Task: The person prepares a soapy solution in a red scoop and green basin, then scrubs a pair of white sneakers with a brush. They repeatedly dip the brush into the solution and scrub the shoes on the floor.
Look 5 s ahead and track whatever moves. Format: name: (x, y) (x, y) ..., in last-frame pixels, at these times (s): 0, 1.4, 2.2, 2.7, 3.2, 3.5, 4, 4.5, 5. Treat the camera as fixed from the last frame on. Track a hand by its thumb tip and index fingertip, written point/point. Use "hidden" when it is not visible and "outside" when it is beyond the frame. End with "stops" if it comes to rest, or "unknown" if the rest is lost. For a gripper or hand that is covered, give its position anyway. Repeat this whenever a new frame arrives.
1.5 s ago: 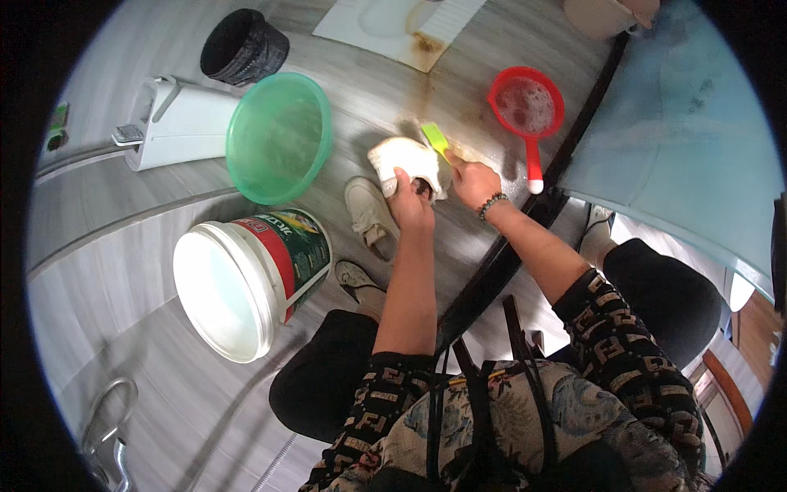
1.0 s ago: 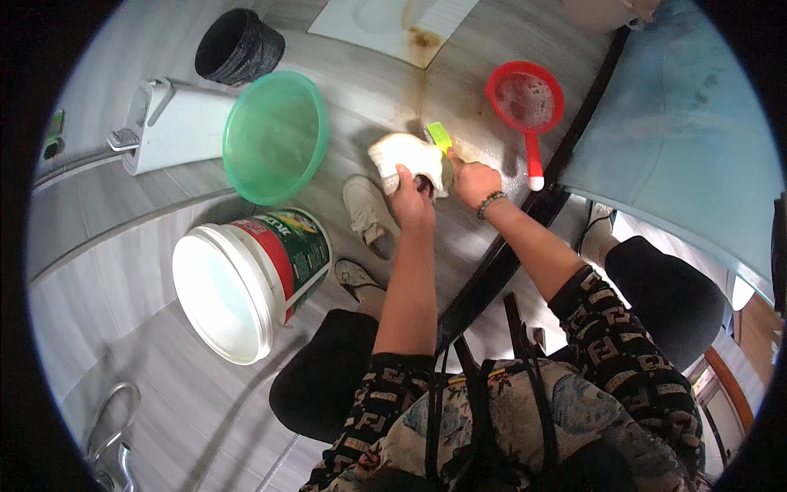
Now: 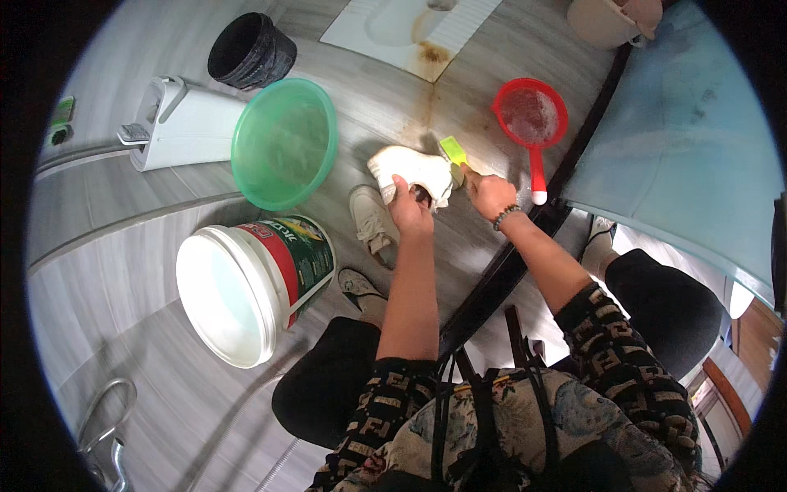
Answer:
white sneaker: (412, 170) (407, 178) (419, 171) (418, 170) (424, 181) (432, 180) (426, 185) (433, 185) (437, 200)
lime green scrub brush: (456, 155) (509, 118) (461, 153) (421, 143) (444, 130) (446, 139) (491, 110) (478, 136) (445, 158)
left hand: (395, 175)/(404, 172) (381, 188)/(392, 182) (390, 171)/(403, 164) (400, 172)/(413, 164) (413, 174)/(421, 171) (431, 167)/(435, 169) (419, 178)/(422, 182) (426, 169)/(434, 169) (446, 170)/(451, 174)
right hand: (472, 183)/(463, 166) (514, 147)/(515, 132) (477, 179)/(468, 159) (455, 180)/(438, 158) (473, 160)/(459, 142) (481, 162)/(463, 148) (510, 136)/(510, 129) (503, 166)/(495, 148) (481, 181)/(466, 169)

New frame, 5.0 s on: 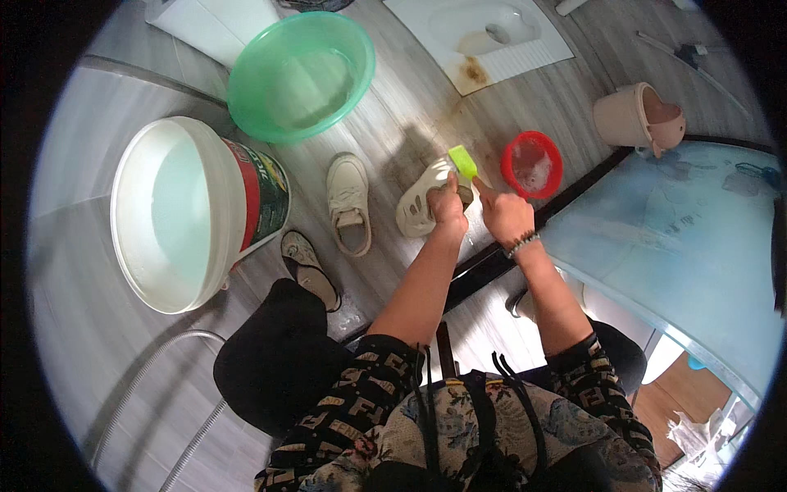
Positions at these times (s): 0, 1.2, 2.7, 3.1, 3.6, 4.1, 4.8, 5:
white sneaker: (425, 197) (448, 181) (425, 148) (435, 153) (437, 161) (418, 140) (412, 155) (420, 155)
lime green scrub brush: (465, 165) (500, 160) (482, 159) (485, 145) (457, 137) (532, 178) (452, 141) (450, 151)
left hand: (449, 175)/(448, 180) (467, 183)/(466, 177) (416, 139)/(418, 133) (429, 146)/(430, 139) (429, 153)/(432, 148) (398, 143)/(402, 138) (396, 158)/(395, 147) (397, 156)/(395, 144)
right hand: (488, 200)/(477, 184) (511, 179)/(507, 170) (496, 197)/(493, 176) (500, 184)/(495, 161) (493, 176)/(481, 163) (531, 186)/(529, 180) (466, 176)/(460, 162) (462, 174)/(456, 165)

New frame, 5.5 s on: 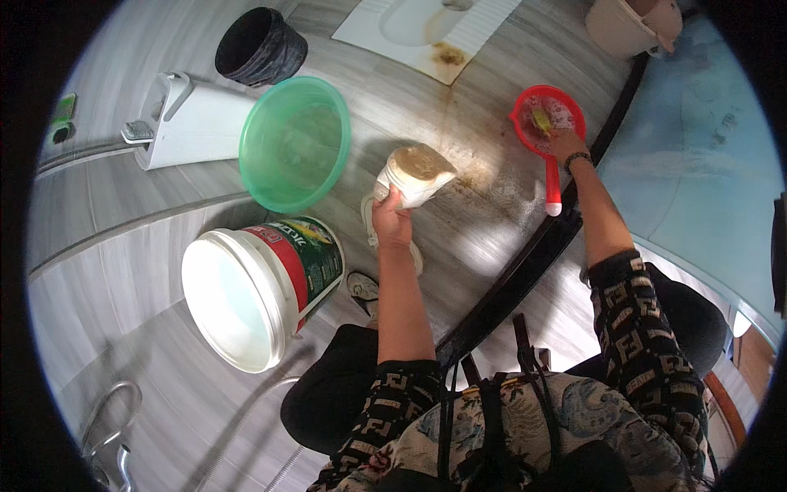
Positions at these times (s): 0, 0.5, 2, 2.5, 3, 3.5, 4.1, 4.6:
lime green scrub brush: (542, 122) (434, 159) (464, 153) (422, 175) (471, 162) (422, 151) (448, 148) (525, 119)
left hand: (391, 186)/(392, 173) (384, 197)/(382, 181) (393, 194)/(388, 178) (387, 192)/(383, 179) (408, 180)/(403, 167) (393, 180)/(389, 171) (413, 181)/(406, 169) (436, 188)/(421, 176)
right hand: (546, 137)/(545, 133) (452, 179)/(447, 173) (492, 173)/(484, 159) (458, 202)/(449, 186) (486, 184)/(482, 177) (458, 187)/(447, 167) (469, 178)/(461, 161) (531, 149)/(526, 139)

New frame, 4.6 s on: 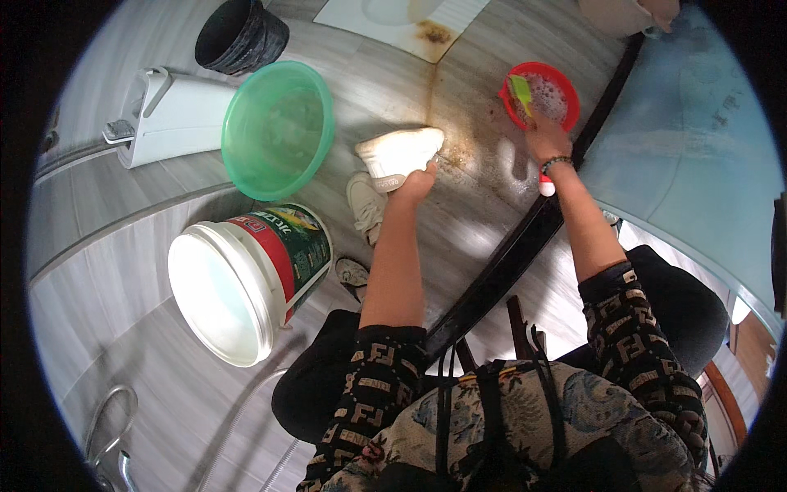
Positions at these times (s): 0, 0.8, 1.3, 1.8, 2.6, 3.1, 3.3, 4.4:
white sneaker: (400, 153) (411, 155) (406, 166) (413, 162) (413, 165) (419, 166) (415, 159) (465, 213)
lime green scrub brush: (523, 95) (487, 118) (458, 117) (481, 122) (466, 113) (476, 113) (478, 98) (499, 131)
left hand: (430, 165)/(415, 153) (445, 157)/(438, 151) (442, 167)/(430, 159) (420, 167)/(428, 162) (437, 168)/(440, 163) (422, 170)/(428, 157) (417, 163)/(423, 150) (449, 221)/(461, 214)
right hand: (530, 125)/(524, 116) (499, 148)/(485, 127) (490, 165)/(468, 138) (501, 157)/(485, 137) (497, 150)/(489, 129) (504, 140)/(490, 127) (508, 134)/(497, 119) (521, 161)/(517, 143)

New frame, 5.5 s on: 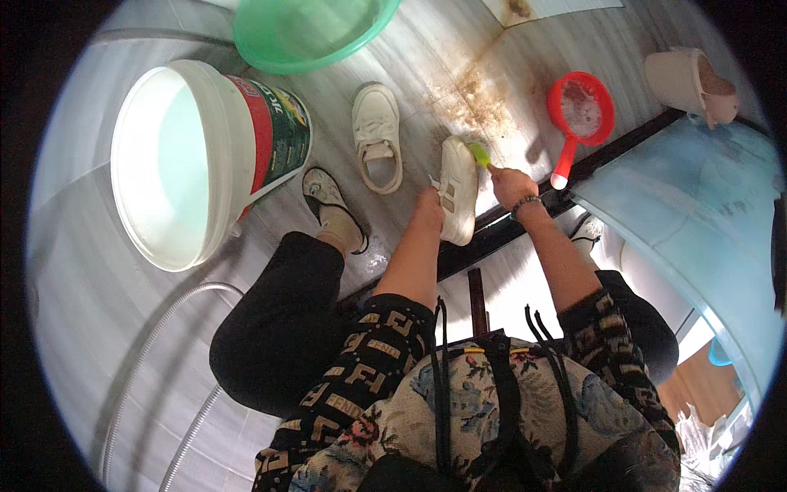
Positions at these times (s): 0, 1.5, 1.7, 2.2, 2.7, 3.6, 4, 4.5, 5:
white sneaker: (457, 191) (453, 191) (452, 191) (457, 191) (454, 188) (455, 189) (481, 159) (483, 160) (473, 158)
lime green scrub brush: (481, 156) (566, 105) (504, 152) (477, 182) (469, 132) (558, 91) (552, 99) (533, 116) (514, 119)
left hand: (431, 183)/(441, 178) (427, 184)/(430, 184) (426, 184)/(432, 182) (432, 184)/(440, 179) (430, 182)/(435, 181) (435, 184)/(445, 182) (442, 159)/(459, 155) (462, 155)/(465, 147) (467, 155)/(470, 149)
right hand: (489, 179)/(486, 165) (565, 121)/(566, 115) (516, 190)/(514, 176) (484, 220)/(481, 196) (489, 152)/(479, 142) (559, 119)/(561, 109) (561, 126)/(560, 115) (546, 147)/(538, 135) (539, 151)/(531, 140)

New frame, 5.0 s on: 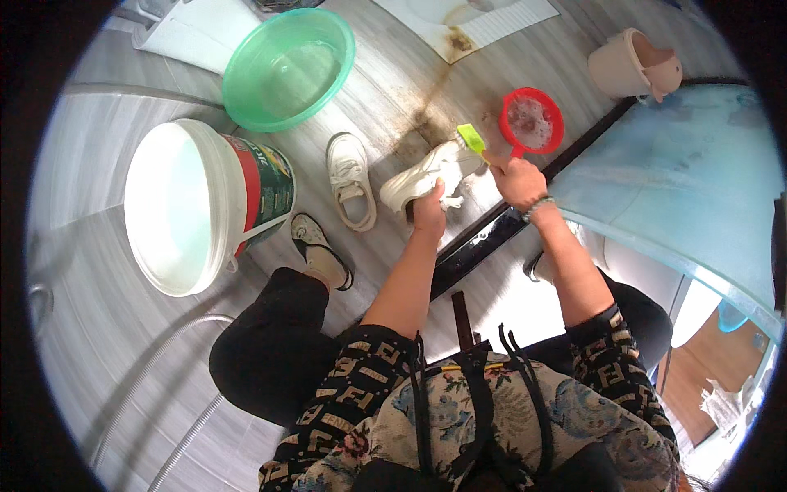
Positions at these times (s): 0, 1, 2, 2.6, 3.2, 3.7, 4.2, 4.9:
white sneaker: (429, 177) (420, 175) (435, 247) (428, 254) stops
lime green scrub brush: (473, 141) (503, 119) (501, 154) (494, 131) (486, 139) (493, 129) (492, 145) (520, 140)
left hand: (438, 183)/(442, 178) (388, 165)/(410, 149) (408, 234)/(411, 244) (298, 185)/(305, 183) (270, 199)/(268, 192) (320, 186)/(315, 189) (378, 214)/(368, 209) (377, 205)/(363, 203)
right hand: (501, 166)/(493, 157) (520, 155)/(516, 134) (532, 193)/(523, 159) (528, 172)/(525, 134) (517, 184)/(516, 146) (517, 174)/(515, 142) (517, 190)/(511, 159) (524, 164)/(519, 154)

